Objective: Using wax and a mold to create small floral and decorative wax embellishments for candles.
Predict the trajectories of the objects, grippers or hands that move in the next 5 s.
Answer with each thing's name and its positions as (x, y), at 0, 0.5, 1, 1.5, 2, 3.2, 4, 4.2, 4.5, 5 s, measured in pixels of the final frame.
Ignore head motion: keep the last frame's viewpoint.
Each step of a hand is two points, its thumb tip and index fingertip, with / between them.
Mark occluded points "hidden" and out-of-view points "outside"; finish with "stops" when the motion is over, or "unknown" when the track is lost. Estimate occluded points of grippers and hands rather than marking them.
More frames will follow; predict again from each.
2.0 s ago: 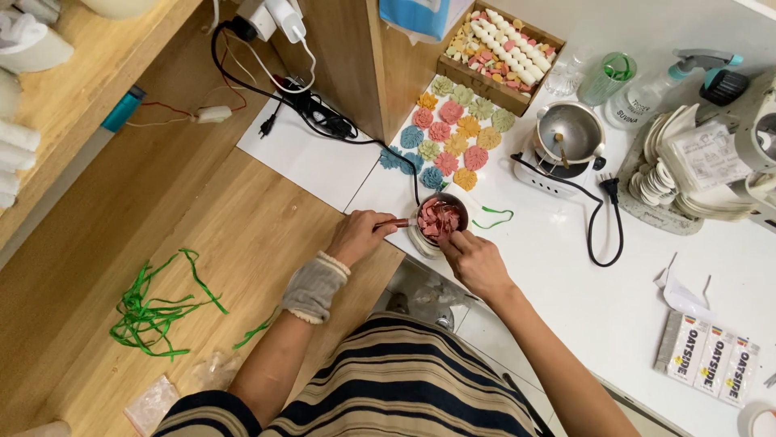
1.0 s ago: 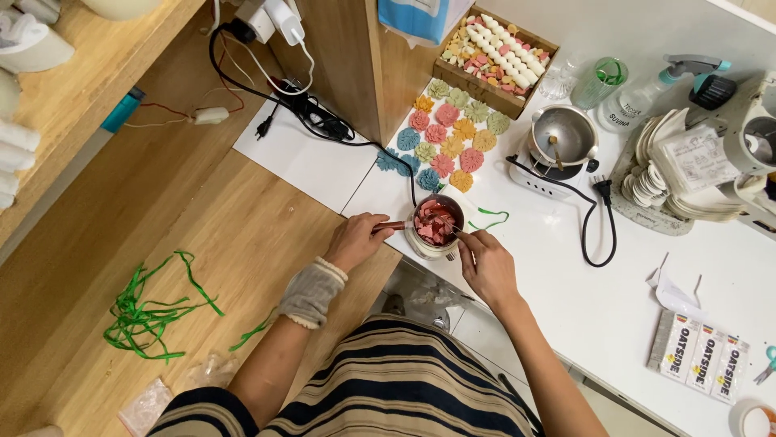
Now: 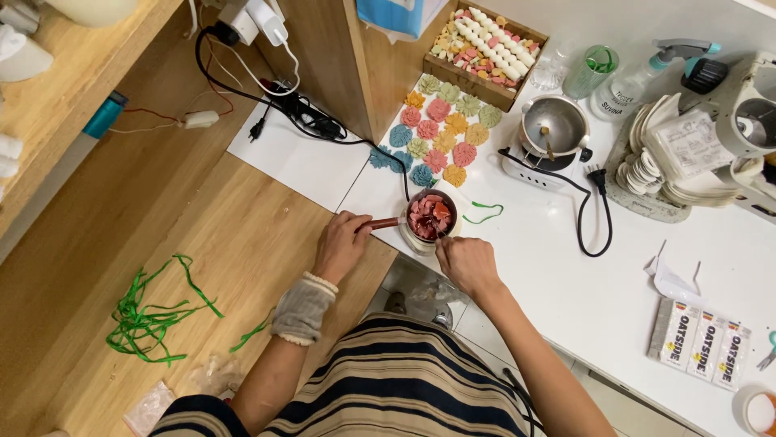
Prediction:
small metal ladle with wire handle: (435, 233) (448, 220) (435, 215) (436, 210) (432, 216) (456, 224) (443, 226) (456, 223) (457, 210) (461, 212)
left hand: (369, 229)/(368, 220) (368, 231)/(361, 217) (343, 243)/(338, 232) (296, 323)/(294, 318) (359, 269)/(347, 249) (390, 230)/(383, 218) (386, 232)/(377, 221) (386, 231)/(377, 218) (385, 230)/(377, 214) (378, 228)/(373, 212)
right hand: (437, 245)/(454, 260) (449, 234)/(453, 237) (446, 225)/(452, 228) (439, 211)/(442, 205) (443, 221)/(452, 227) (457, 230)/(465, 247) (444, 236)/(456, 250) (460, 234)/(468, 250) (465, 215)/(464, 216) (466, 218)/(477, 195)

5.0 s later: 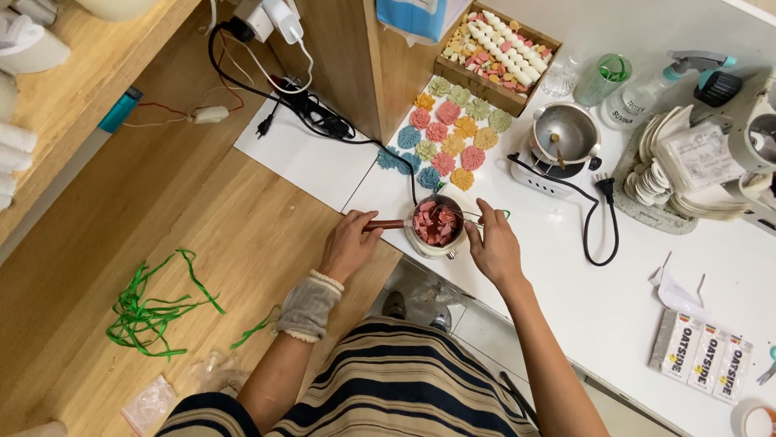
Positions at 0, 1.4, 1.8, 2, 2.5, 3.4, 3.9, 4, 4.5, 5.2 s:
small metal ladle with wire handle: (463, 217) hidden hidden hidden (459, 256) stops
white box appliance with perforated metal plate: hidden outside outside outside outside (534, 345) (544, 279) (545, 278) (566, 294) (565, 321)
black tweezers: outside outside outside (243, 409) (252, 385) (630, 376) (621, 309) (620, 306) (627, 315) hidden
left hand: (379, 230)/(374, 214) outside outside outside outside (468, 287)/(471, 279) (508, 219)/(503, 222) (509, 220)/(494, 220) (520, 275)/(499, 255) outside/(224, 431)
right hand: (468, 224)/(480, 201) outside outside (258, 430)/(253, 418) (248, 408)/(259, 401) (616, 392)/(602, 388) (617, 316)/(604, 317) (617, 315)/(604, 316) (630, 325)/(630, 330) (429, 360)/(433, 363)

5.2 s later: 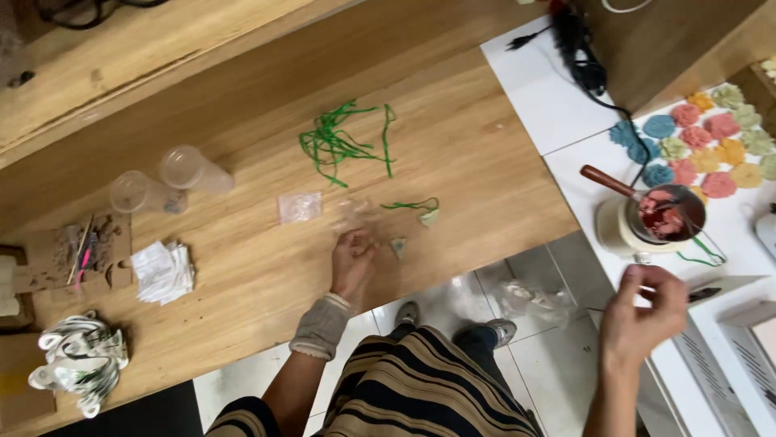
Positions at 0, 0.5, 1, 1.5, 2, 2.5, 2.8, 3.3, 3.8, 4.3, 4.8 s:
clear tree-shaped mold: hidden hidden (472, 306) (752, 387) outside outside outside outside stops
left hand: (375, 245)/(369, 233) (322, 229)/(311, 215) (469, 319)/(475, 285) (604, 323)/(610, 303) (659, 264)/(633, 262) outside outside outside (681, 119)/(696, 136) (637, 166)/(631, 147) (616, 182)/(615, 170)
right hand: (635, 271)/(632, 278) (433, 304)/(439, 299) (485, 326)/(517, 302) outside outside outside outside outside outside outside (683, 226)/(685, 222)

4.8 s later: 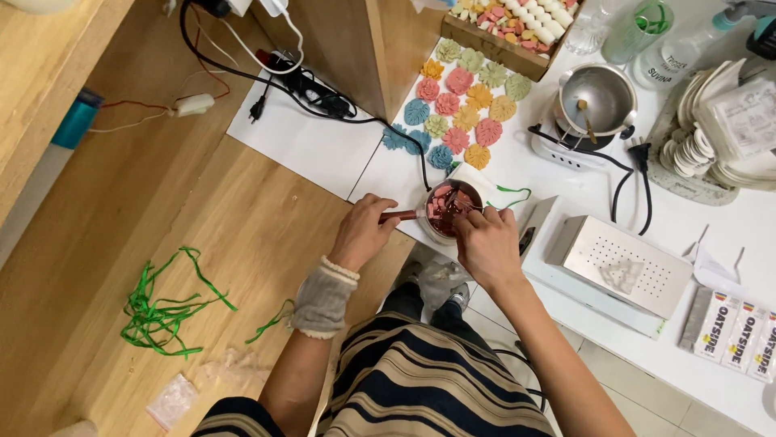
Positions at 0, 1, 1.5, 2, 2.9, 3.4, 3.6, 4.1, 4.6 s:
small metal ladle with wire handle: (463, 209) (445, 205) (428, 193) (427, 192) (424, 191) (423, 191) (422, 194) stops
black tweezers: (671, 291) (539, 237) (513, 229) (496, 221) (460, 209) (462, 213) (454, 214) (472, 216) (456, 214)
left hand: (397, 221)/(393, 207) (471, 244)/(482, 236) (425, 192)/(422, 186) (419, 193)/(417, 189) (414, 193)/(413, 188) (416, 192)/(413, 188) (413, 195)/(411, 191) (410, 198)/(409, 193) (415, 202)/(414, 195)
right hand: (459, 232)/(459, 226) (557, 248)/(560, 243) (529, 241)/(533, 233) (511, 234)/(514, 224) (466, 214)/(467, 215) (468, 214)/(472, 212) (462, 217)/(464, 215) (478, 215)/(480, 216) (463, 221)/(468, 218)

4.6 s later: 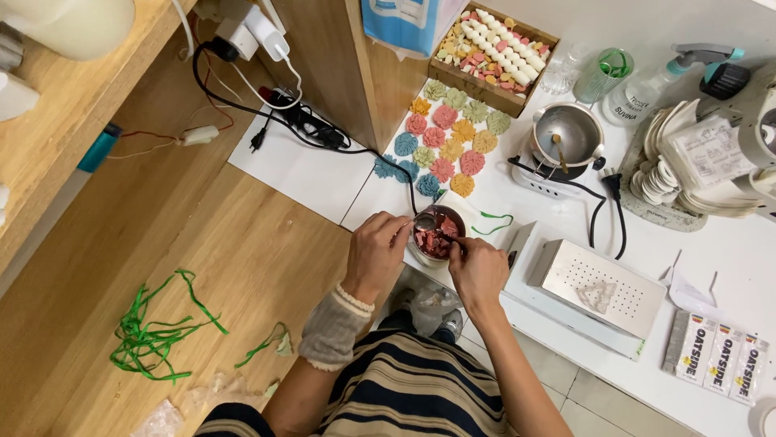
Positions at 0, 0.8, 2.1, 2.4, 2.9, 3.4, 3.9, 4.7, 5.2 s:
small metal ladle with wire handle: (418, 222) (426, 223) (430, 218) (430, 218) (430, 218) (430, 218) (430, 218) (407, 202) (441, 224)
black tweezers: (449, 238) (480, 252) (469, 241) (471, 240) (478, 245) (479, 242) (476, 237) (340, 225) (322, 206)
left hand: (409, 226)/(407, 219) (420, 219)/(419, 215) (387, 233)/(384, 225) (382, 234)/(379, 227) (390, 229)/(388, 223) (390, 231)/(388, 225) (418, 241)/(416, 247) (348, 245)/(349, 259) (356, 225)/(340, 227)
right hand: (455, 245)/(460, 242) (491, 252)/(489, 252) (477, 242)/(478, 241) (479, 242)/(481, 241) (488, 247)/(488, 247) (491, 244)/(488, 246) (485, 247)/(485, 241) (399, 210)/(401, 183) (452, 234)/(449, 228)

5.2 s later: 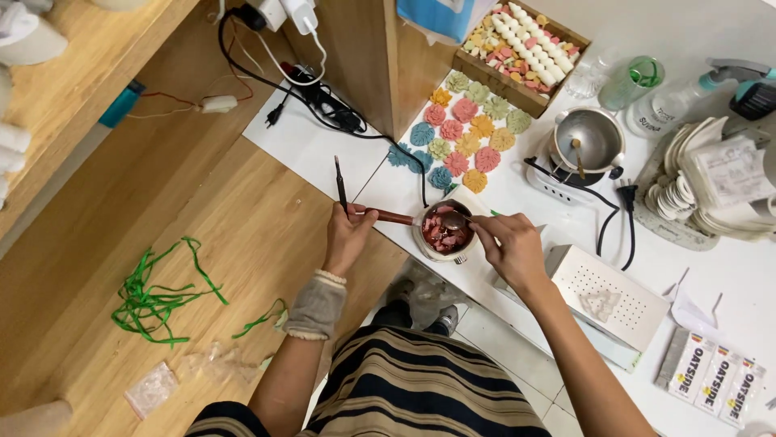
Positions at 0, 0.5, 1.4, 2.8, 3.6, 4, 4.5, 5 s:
small metal ladle with wire handle: (463, 220) (471, 229) (471, 232) (648, 328) (645, 331) (636, 325) (506, 250) (474, 240)
black tweezers: (341, 187) (348, 189) (343, 185) (595, 269) (592, 266) (587, 267) (387, 250) (397, 246)
left hand: (373, 211)/(357, 211) (377, 214)/(363, 212) (373, 212)/(359, 210) (605, 326)/(583, 291) (593, 325)/(578, 290) (592, 333)/(576, 292) (410, 278)/(390, 281) (413, 277)/(393, 284)
right hand: (473, 231)/(470, 225) (483, 235)/(486, 232) (509, 229)/(498, 235) (689, 375)/(661, 365) (662, 373)/(651, 364) (685, 377)/(660, 367) (530, 269)/(517, 262) (500, 253)/(497, 247)

